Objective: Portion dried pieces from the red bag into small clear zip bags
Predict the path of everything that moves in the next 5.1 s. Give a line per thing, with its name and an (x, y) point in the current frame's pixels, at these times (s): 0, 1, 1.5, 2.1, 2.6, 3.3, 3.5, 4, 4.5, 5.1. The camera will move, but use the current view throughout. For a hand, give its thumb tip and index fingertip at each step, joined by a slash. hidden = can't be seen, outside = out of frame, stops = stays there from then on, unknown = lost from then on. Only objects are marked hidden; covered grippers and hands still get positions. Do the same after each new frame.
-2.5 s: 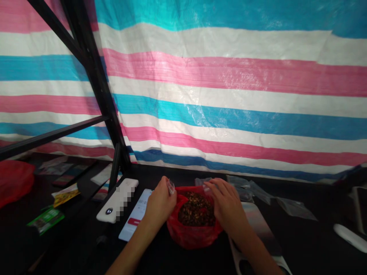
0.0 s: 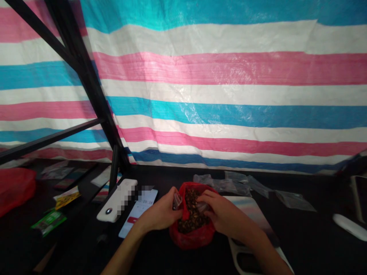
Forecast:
red plastic bag of dried pieces: (193, 217) (191, 213) (189, 209) (189, 217) (191, 215) (194, 203) (194, 204) (194, 204) (191, 204) (188, 207)
small clear zip bag: (177, 200) (172, 189) (168, 183) (182, 193) (174, 190) (160, 180) (163, 180) (181, 201) (172, 190) (169, 184)
small clear plastic scoop cup: (201, 205) (192, 199) (194, 189) (190, 189) (204, 185) (213, 175) (208, 181) (198, 200) (200, 198) (194, 199)
left hand: (184, 210)/(182, 202) (177, 195)/(178, 192) (176, 182)/(175, 181) (191, 197)/(193, 190) (184, 183)/(182, 188) (165, 182)/(163, 180) (167, 182)/(166, 180) (182, 199)/(187, 200) (178, 176)/(179, 179) (174, 184)/(171, 184)
right hand: (210, 211)/(195, 205) (196, 204)/(189, 195) (199, 194)/(192, 184) (193, 195)/(186, 184) (205, 186)/(202, 180) (217, 179)/(211, 171) (212, 185)/(206, 177) (204, 201)/(193, 196) (204, 202)/(197, 197) (197, 203)/(190, 198)

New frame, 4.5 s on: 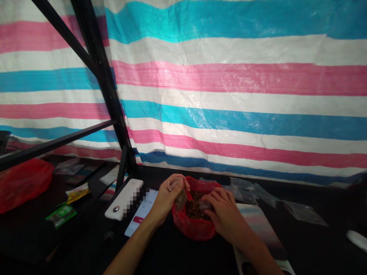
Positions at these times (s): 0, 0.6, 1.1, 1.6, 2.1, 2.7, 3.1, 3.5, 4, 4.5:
red plastic bag of dried pieces: (196, 209) (193, 213) (194, 216) stops
small clear zip bag: (178, 194) (174, 188) (174, 187) (189, 201) (182, 192) (181, 192) (184, 196) (183, 198) (178, 189) (177, 189)
small clear plastic scoop cup: (205, 205) (199, 205) (198, 209) (196, 196) (203, 193) (201, 209) (201, 209) (200, 208) (200, 204) (191, 204)
left hand: (185, 180)/(185, 183) (179, 188)/(176, 188) (180, 183)/(179, 179) (199, 201)/(197, 201) (193, 190)/(190, 192) (189, 187)/(187, 190) (191, 191)/(189, 192) (193, 194)/(190, 195) (185, 186)/(181, 180) (180, 191)/(179, 183)
right hand: (208, 209)/(201, 203) (201, 209)/(195, 203) (201, 211)/(194, 206) (204, 201)/(196, 191) (204, 198)/(201, 190) (210, 233)/(202, 230) unknown

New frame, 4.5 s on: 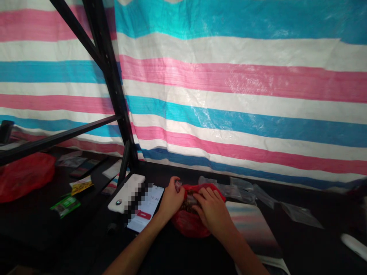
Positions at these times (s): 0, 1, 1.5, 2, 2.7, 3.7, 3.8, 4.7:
small clear zip bag: (178, 186) (188, 194) (177, 186) (179, 186) (186, 192) (181, 188) (182, 187) (190, 194)
small clear plastic scoop cup: (192, 200) (203, 189) (201, 196) (202, 202) (202, 203) (198, 200) (198, 200) (199, 189)
left hand: (181, 187)/(181, 180) (196, 191)/(195, 189) (184, 182)/(182, 180) (186, 182)/(183, 181) (195, 189)/(194, 190) (190, 188)/(185, 187) (191, 188)/(186, 187) (196, 196)/(195, 194)
right hand: (195, 204)/(193, 196) (207, 195)/(205, 185) (208, 201)/(202, 189) (199, 270)/(193, 263) (209, 200)/(202, 192) (203, 203)/(195, 193) (202, 203)/(194, 194) (203, 196)/(198, 185)

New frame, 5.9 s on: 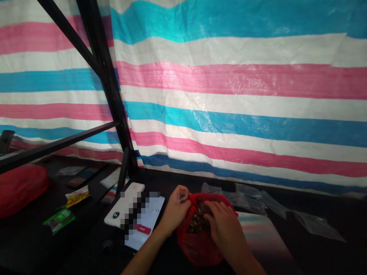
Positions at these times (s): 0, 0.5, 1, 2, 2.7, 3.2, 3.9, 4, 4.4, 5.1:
red plastic bag of dried pieces: (201, 231) (201, 234) (201, 234) (201, 234) (201, 234) (201, 234) (209, 232) stops
small clear zip bag: (182, 196) (192, 204) (189, 203) (184, 199) (187, 200) (205, 210) (268, 243) (268, 243) (268, 243) (264, 231)
small clear plastic scoop cup: (206, 209) (201, 202) (208, 193) (205, 201) (209, 197) (207, 203) (203, 212) stops
left hand: (190, 202)/(190, 195) (195, 204)/(197, 203) (195, 200)/(194, 201) (189, 197)/(189, 196) (196, 196)/(194, 197) (190, 200)/(198, 189) (197, 203)/(201, 202) (196, 203)/(200, 202) (189, 199)/(194, 205) (184, 198)/(190, 202)
right hand: (209, 214)/(202, 204) (204, 207)/(199, 196) (210, 203)/(208, 192) (210, 206)/(205, 196) (211, 205)/(207, 192) (204, 217)/(202, 205) (313, 236)/(300, 224) (329, 241)/(311, 231) (317, 243)/(302, 232) (257, 233)/(258, 224)

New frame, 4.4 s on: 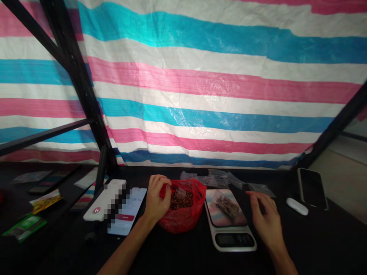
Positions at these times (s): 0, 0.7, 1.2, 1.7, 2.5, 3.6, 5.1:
red plastic bag of dried pieces: (182, 206) (181, 207) (176, 207) (174, 207) (178, 207) (181, 205) (173, 209)
small clear zip bag: (227, 205) (224, 199) (193, 197) (191, 197) (210, 197) (226, 206) (187, 194)
left hand: (167, 184)/(171, 187) (162, 183)/(167, 186) (161, 183)/(166, 185) (161, 183)/(165, 186) (161, 184)/(166, 186) (163, 185)/(168, 187) (154, 182)/(160, 185)
right hand: (252, 197)/(247, 194) (220, 201)/(221, 195) (195, 200)/(189, 194) (193, 199)/(186, 190) (206, 197)/(204, 186) (248, 196)/(244, 195) (187, 199)/(180, 187)

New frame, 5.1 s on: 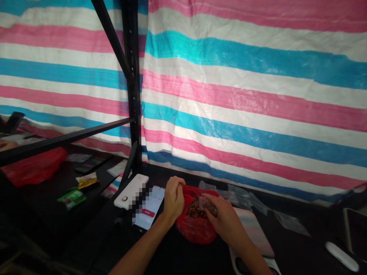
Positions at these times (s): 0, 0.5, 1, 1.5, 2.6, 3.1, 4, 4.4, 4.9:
red plastic bag of dried pieces: (197, 216) (197, 215) (199, 215) (202, 216) (202, 215) (205, 216) (201, 216) stops
small clear zip bag: (208, 205) (211, 207) (222, 210) (251, 229) (251, 229) (245, 202) (202, 205) stops
left hand: (179, 185)/(185, 189) (180, 186)/(186, 190) (179, 185)/(185, 190) (181, 186)/(187, 191) (179, 184)/(184, 190) (192, 192)/(196, 195) (198, 189)/(200, 196) (198, 189)/(200, 198) (198, 193)/(201, 201)
right hand: (208, 209)/(202, 196) (208, 209)/(202, 198) (218, 212)/(214, 200) (260, 216)/(256, 202) (280, 225)/(266, 216) (242, 205)/(245, 194) (209, 197)/(206, 200) (213, 197)/(209, 199) (211, 199)/(208, 203)

